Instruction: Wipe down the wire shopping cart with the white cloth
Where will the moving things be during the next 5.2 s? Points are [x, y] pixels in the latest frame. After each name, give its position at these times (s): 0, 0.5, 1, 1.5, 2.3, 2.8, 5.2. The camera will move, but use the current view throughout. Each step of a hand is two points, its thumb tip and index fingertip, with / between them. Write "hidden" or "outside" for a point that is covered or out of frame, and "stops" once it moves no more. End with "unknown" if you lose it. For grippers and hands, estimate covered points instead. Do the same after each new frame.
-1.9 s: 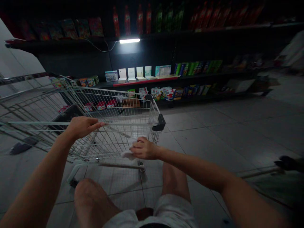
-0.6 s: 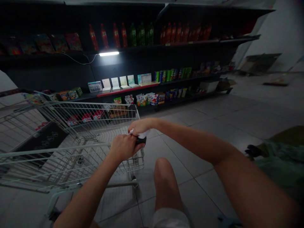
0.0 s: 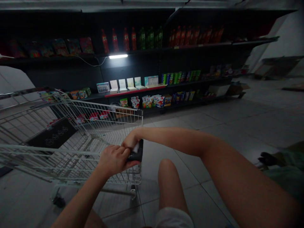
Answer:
wire shopping cart: [76, 142] [74, 142] [70, 145] [74, 145] [76, 144] stops
white cloth: [138, 140] [130, 147] [132, 125] [136, 119] [131, 129] [137, 125] [130, 166]
left hand: [137, 161]/[125, 156] [132, 169]/[121, 165] [134, 173]/[121, 169] [131, 167]/[124, 171] [122, 167]/[114, 173] [121, 164]/[114, 170] [118, 165]/[110, 172]

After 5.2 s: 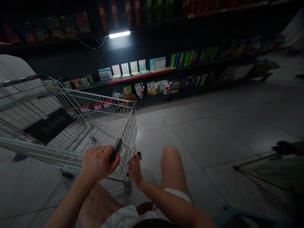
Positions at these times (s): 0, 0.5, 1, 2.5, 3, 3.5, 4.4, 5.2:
wire shopping cart: [74, 130] [68, 129] [65, 131] [68, 127] [73, 126] [78, 128] [81, 131] [88, 124]
white cloth: [132, 152] [123, 113] [114, 130] [73, 162] [118, 115] [110, 126] [103, 138] [110, 141]
left hand: [117, 152]/[109, 158] [117, 155]/[109, 160] [108, 163]/[98, 159] [57, 178]/[67, 171] [111, 141]/[104, 136] [118, 137]/[111, 136] [107, 148]/[99, 150] [98, 151]/[101, 150]
right hand: [130, 161]/[128, 155] [127, 119]/[125, 122] [122, 136]/[117, 138] [79, 166]/[82, 161] [121, 114]/[124, 115] [113, 128]/[116, 128] [105, 145]/[112, 141] [115, 153]/[113, 154]

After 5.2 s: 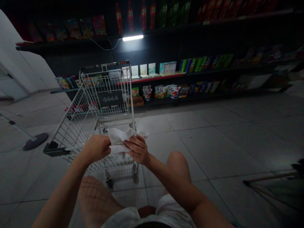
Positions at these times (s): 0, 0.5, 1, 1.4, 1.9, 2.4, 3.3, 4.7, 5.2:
wire shopping cart: [102, 120] [104, 121] [103, 119] [101, 121] [100, 120] [100, 121] [101, 121] [114, 119] [118, 116]
white cloth: [122, 139] [146, 135] [139, 132] [141, 138] [137, 131] [145, 123] [125, 109] [129, 125] [136, 111]
left hand: [109, 147]/[112, 147] [129, 141]/[127, 135] [136, 143]/[128, 142] [135, 144]/[128, 143] [137, 143]/[126, 144] [137, 145]/[125, 147] [136, 147]/[125, 150] [122, 150]/[115, 148] [114, 146]/[108, 148]
right hand: [126, 151]/[124, 152] [151, 143]/[147, 139] [138, 141]/[135, 135] [146, 137]/[143, 139] [135, 133]/[133, 133] [146, 126]/[144, 124] [125, 107]/[129, 109] [128, 136]/[125, 133] [135, 115]/[136, 109]

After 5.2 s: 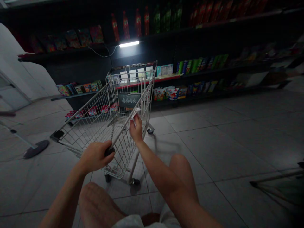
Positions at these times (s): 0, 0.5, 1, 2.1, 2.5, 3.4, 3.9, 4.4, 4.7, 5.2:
white cloth: [135, 115] [119, 142] [126, 149] [135, 142] [130, 161] [133, 109] [124, 169] [129, 126] [118, 103] [122, 113]
left hand: [113, 152]/[107, 154] [110, 151]/[104, 153] [109, 151]/[102, 152] [110, 150]/[103, 150] [108, 150]/[101, 150] [119, 140]/[115, 135] [115, 134]/[115, 134] [113, 135]/[114, 134] [113, 135]/[114, 135] [113, 137]/[113, 136]
right hand: [133, 119]/[134, 113] [120, 148]/[116, 144] [123, 154]/[121, 146] [134, 147]/[134, 141] [132, 160]/[130, 154] [132, 120]/[130, 110] [126, 160]/[125, 155] [127, 129]/[130, 119] [125, 114]/[119, 104] [119, 110]/[124, 112]

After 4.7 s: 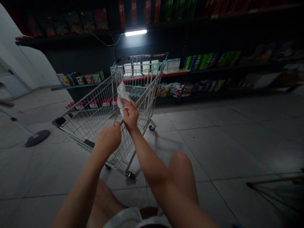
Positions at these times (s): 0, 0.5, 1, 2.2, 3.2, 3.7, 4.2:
wire shopping cart: [119, 114] [118, 114] [118, 119] [128, 125] [130, 126] [130, 124] [127, 126]
white cloth: [123, 96] [126, 107] [114, 117] hidden [117, 145] [128, 139] [130, 136]
left hand: [116, 129]/[118, 129] [116, 131]/[116, 130] [95, 146]/[89, 140] [92, 149]/[77, 144] [90, 149]/[73, 155] [83, 150]/[65, 157] [73, 152]/[56, 158]
right hand: [129, 107]/[124, 97] [123, 103]/[128, 105] [116, 115]/[118, 118] unknown

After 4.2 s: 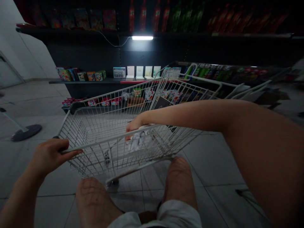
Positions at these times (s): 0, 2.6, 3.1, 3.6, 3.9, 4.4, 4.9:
wire shopping cart: [135, 127] [124, 128] [125, 127] [126, 124] [124, 123] [123, 127] [128, 122]
white cloth: [139, 137] hidden hidden hidden [185, 105] [226, 81] [257, 76]
left hand: [80, 149]/[61, 154] [104, 135]/[96, 140] [158, 133]/[147, 123] [163, 125]/[149, 126] [153, 125]/[139, 127] [169, 125]/[156, 118] [183, 116]/[167, 117]

